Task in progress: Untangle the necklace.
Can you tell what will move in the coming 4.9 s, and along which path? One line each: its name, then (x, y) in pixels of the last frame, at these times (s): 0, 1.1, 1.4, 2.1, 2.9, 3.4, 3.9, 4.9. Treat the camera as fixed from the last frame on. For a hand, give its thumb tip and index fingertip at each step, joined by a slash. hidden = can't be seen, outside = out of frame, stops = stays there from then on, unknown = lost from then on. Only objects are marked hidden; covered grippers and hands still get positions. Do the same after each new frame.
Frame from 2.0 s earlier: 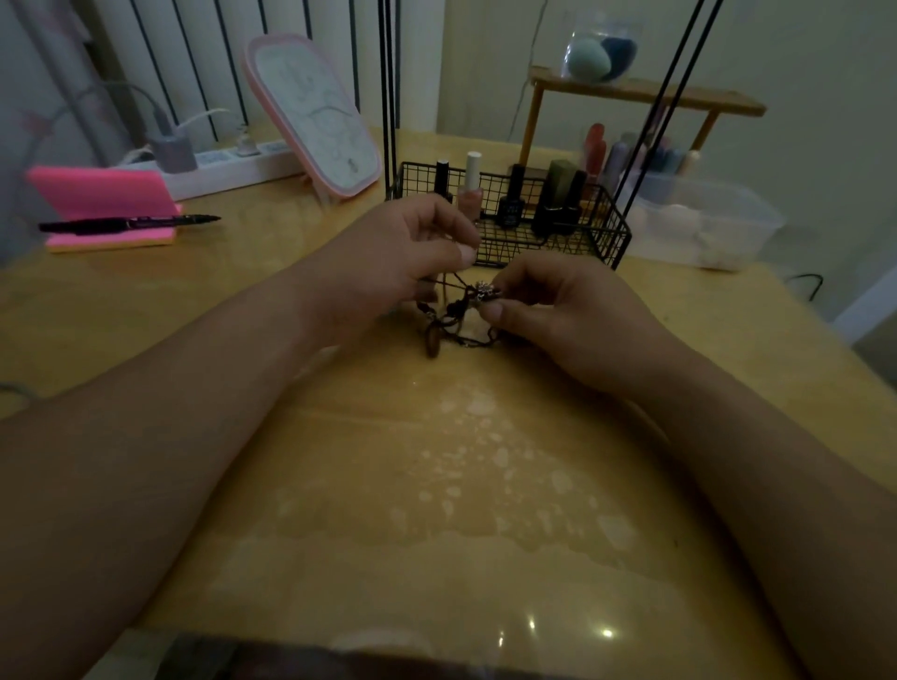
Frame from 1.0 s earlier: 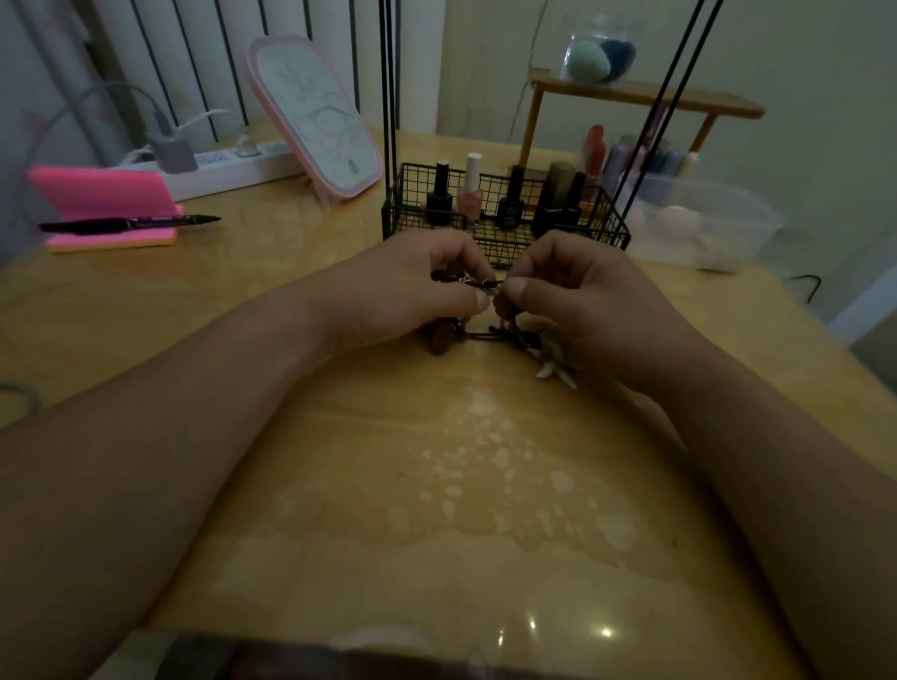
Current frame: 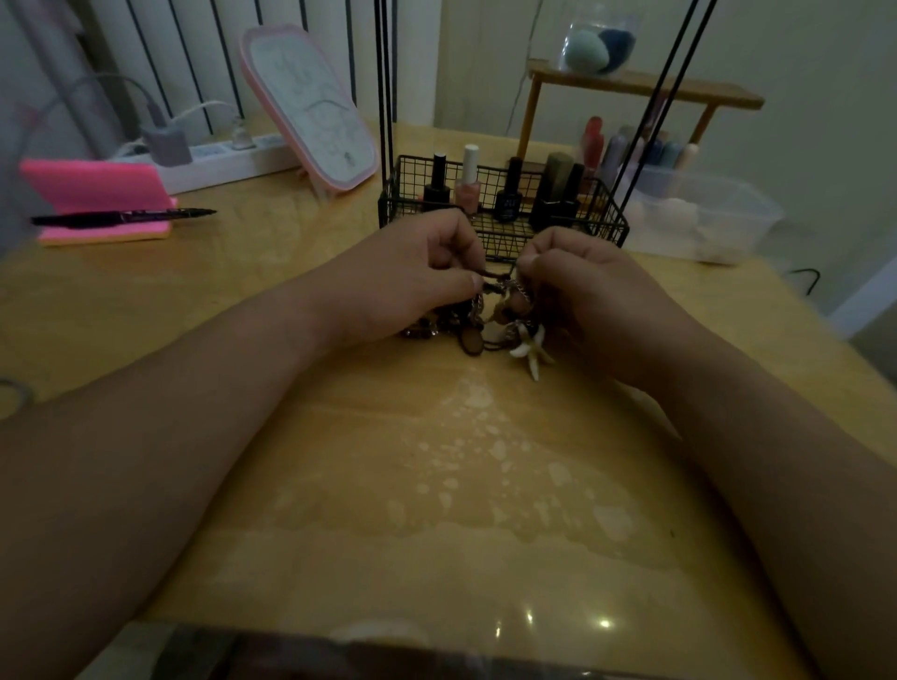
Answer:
tangled bunch of necklaces with pendants: (488, 317) (462, 302) (470, 306) (473, 305) (463, 315) (464, 309) (466, 313) (457, 308)
left hand: (478, 284)/(483, 273) (445, 247)/(457, 238) (480, 285)/(477, 280) (472, 279)/(470, 285) (477, 268)/(472, 281) (475, 258)/(470, 280) (491, 279)/(487, 298) (472, 248)/(475, 269)
right hand: (522, 263)/(513, 274) (514, 297)/(491, 284) (521, 274)/(510, 268) (545, 247)/(527, 232) (527, 265)/(516, 251) (530, 285)/(512, 262) (531, 264)/(518, 250) (514, 280)/(504, 268)

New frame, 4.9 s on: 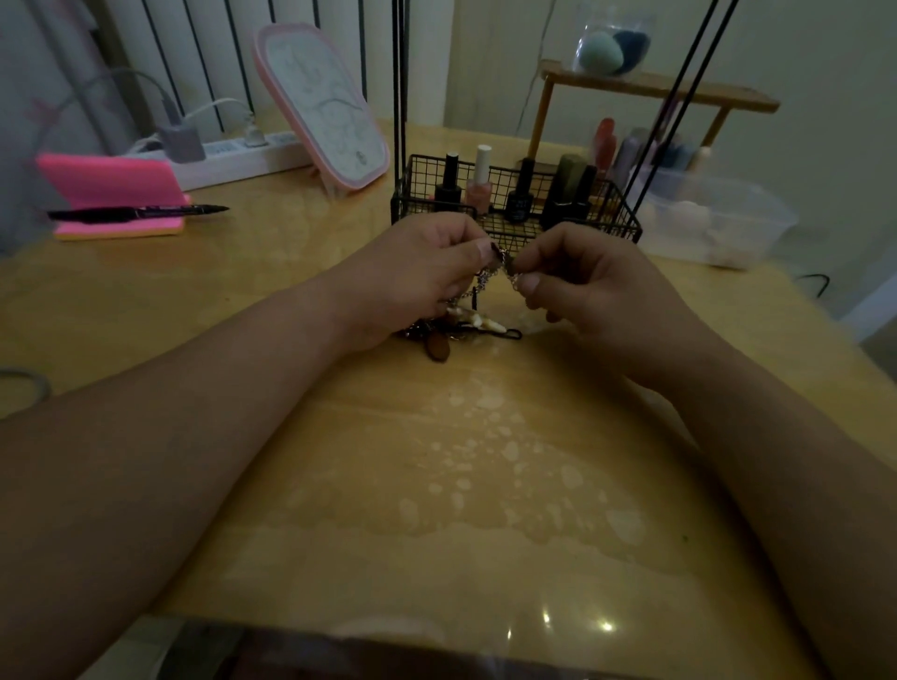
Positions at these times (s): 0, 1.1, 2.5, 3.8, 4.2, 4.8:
tangled bunch of necklaces with pendants: (469, 308) (479, 314) (484, 313) (499, 304) (490, 298) (500, 269)
left hand: (486, 249)/(489, 270) (502, 270)/(497, 296) (488, 281)/(501, 279) (494, 303)/(518, 255) (468, 257)/(475, 269) (507, 208)/(463, 279)
right hand: (528, 281)/(518, 269) (531, 271)/(525, 241) (596, 240)/(582, 197) (565, 240)/(561, 253) (530, 286)/(526, 285) (528, 283)/(515, 288)

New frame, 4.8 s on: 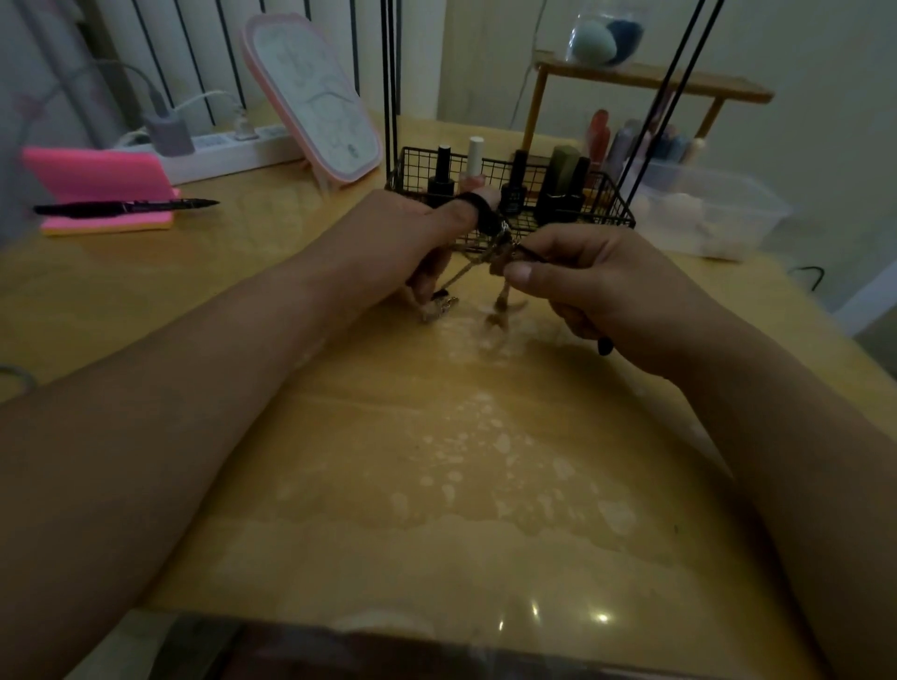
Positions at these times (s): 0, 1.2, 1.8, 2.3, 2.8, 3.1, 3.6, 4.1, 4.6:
tangled bunch of necklaces with pendants: (491, 261) (463, 269) (472, 257) (472, 261) (487, 264) (492, 259) (503, 313) (487, 287) (483, 257)
left hand: (497, 198)/(454, 271) (442, 217)/(419, 236) (476, 181)/(485, 230) (492, 180)/(493, 244) (511, 184)/(507, 242) (483, 203)/(495, 241) (531, 279)/(516, 280) (489, 231)/(497, 251) (461, 198)/(479, 212)
right hand: (519, 275)/(506, 280) (554, 296)/(523, 309) (526, 244)/(510, 245) (515, 255)/(506, 261) (538, 227)/(510, 258) (535, 239)/(516, 257) (541, 248)/(515, 248) (522, 293)/(522, 294) (521, 278)/(513, 264)

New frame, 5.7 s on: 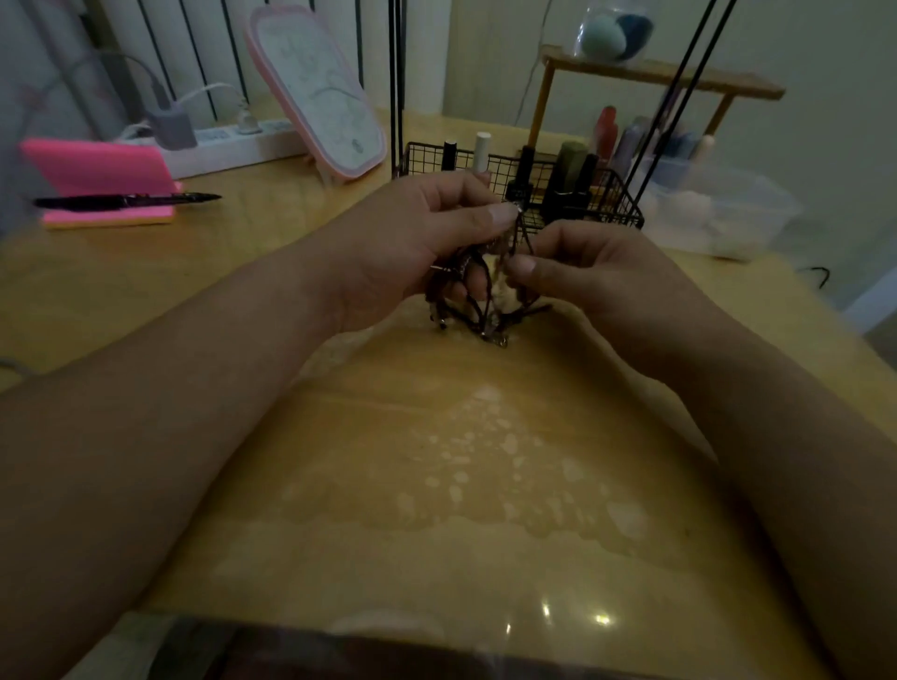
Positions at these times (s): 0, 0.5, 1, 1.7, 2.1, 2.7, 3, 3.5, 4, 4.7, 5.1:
tangled bunch of necklaces with pendants: (488, 283) (474, 272) (497, 269) (524, 216) (512, 214) (508, 266) (504, 279) (503, 308) (539, 269) (524, 232) (528, 290)
left hand: (503, 219)/(504, 230) (487, 225)/(484, 238) (487, 241)/(494, 236) (476, 185)/(472, 184) (466, 166)/(459, 174) (474, 263)/(490, 225) (474, 256)/(498, 225) (496, 261)/(494, 242) (530, 339)/(532, 314) (461, 241)/(472, 237) (433, 205)/(443, 206)
right hand: (518, 268)/(515, 272) (559, 229)/(560, 236) (524, 261)/(521, 262) (582, 215)/(578, 214) (569, 210)/(557, 225) (536, 294)/(531, 290) (527, 317)/(540, 328) (540, 301)/(534, 318) (569, 247)/(569, 260) (596, 223)/(604, 248) (568, 260)/(577, 298)

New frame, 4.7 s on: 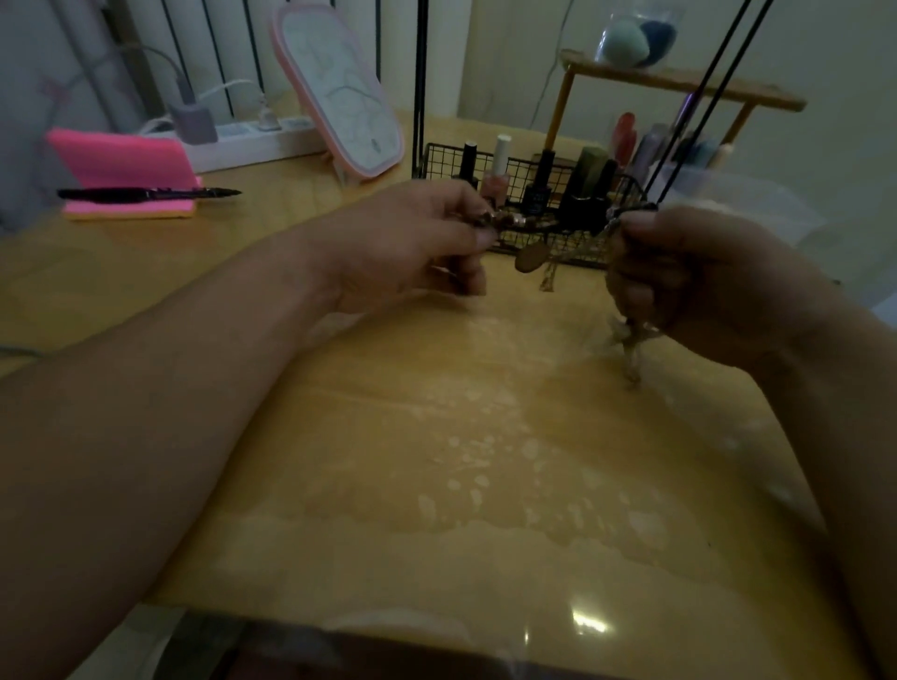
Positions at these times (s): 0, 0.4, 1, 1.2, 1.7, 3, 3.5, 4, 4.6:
tangled bunch of necklaces with pendants: (549, 236) (550, 294) (524, 315) (525, 315) (527, 308) (540, 290) (547, 301) (543, 303) (505, 322)
left hand: (483, 243)/(494, 239) (456, 206)/(465, 208) (448, 196)/(464, 186) (447, 237)/(473, 239) (453, 171)/(454, 192) (495, 226)/(502, 242) (499, 255)/(513, 248) (503, 242)/(507, 250) (502, 255)/(503, 251)
right hand: (624, 228)/(632, 254) (595, 265)/(601, 304) (560, 321)/(556, 317) (575, 315)/(564, 306) (574, 319)/(562, 304) (561, 259)/(552, 280) (559, 277)/(551, 273) (574, 250)/(562, 243) (558, 322)/(546, 312)

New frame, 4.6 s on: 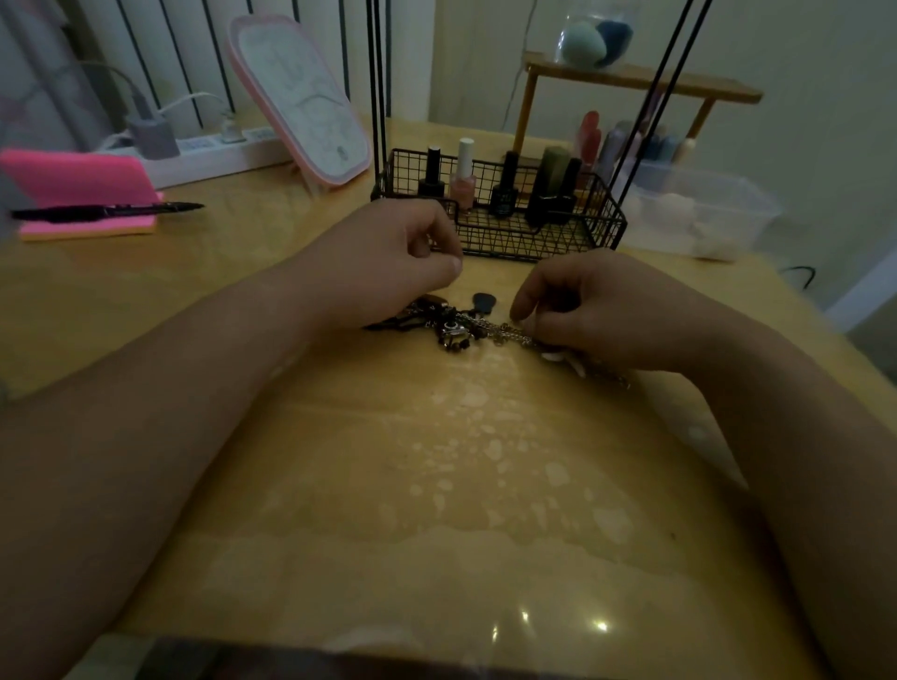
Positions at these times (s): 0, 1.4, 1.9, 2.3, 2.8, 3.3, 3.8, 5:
tangled bunch of necklaces with pendants: (471, 325) (467, 278) (459, 275) (454, 282) (457, 303) (464, 298) (452, 310) (498, 291)
left hand: (463, 259)/(465, 255) (485, 266)/(471, 262) (485, 233)/(472, 250) (462, 224)/(469, 227) (487, 250)/(490, 244) (452, 210)/(465, 227) (472, 250)/(487, 229) (506, 276)/(494, 276)
right hand: (523, 322)/(511, 313) (535, 232)/(519, 244) (536, 214)/(513, 228) (520, 232)/(514, 262) (542, 203)/(518, 230) (543, 207)/(524, 231) (549, 201)/(527, 210) (611, 152)/(592, 146)

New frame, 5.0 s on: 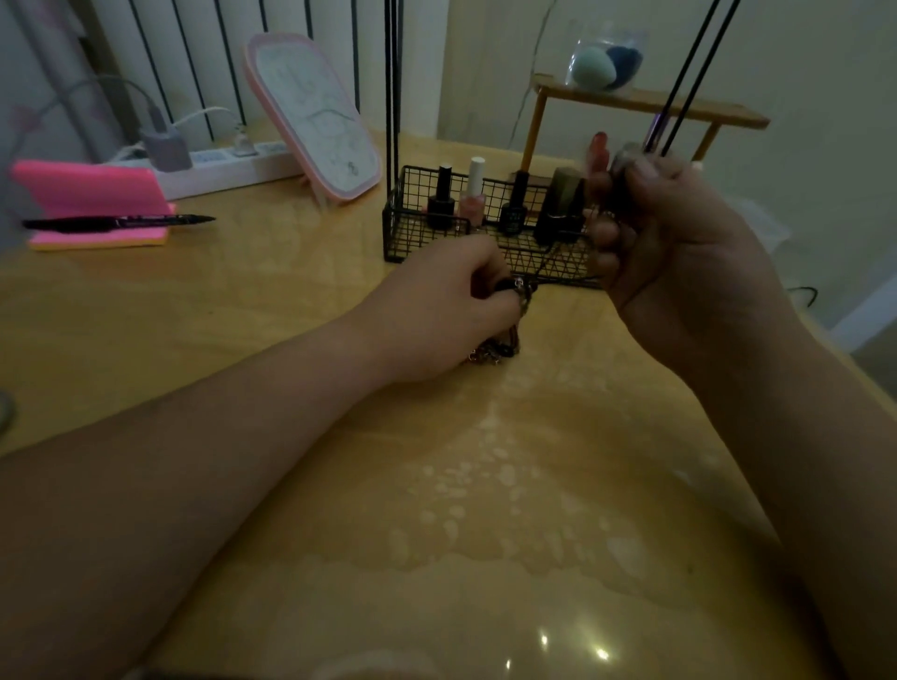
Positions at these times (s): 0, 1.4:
tangled bunch of necklaces with pendants: (510, 311) (492, 337)
left hand: (519, 296)/(507, 296) (507, 311)/(497, 316)
right hand: (628, 177)/(607, 170) (511, 313)/(515, 321)

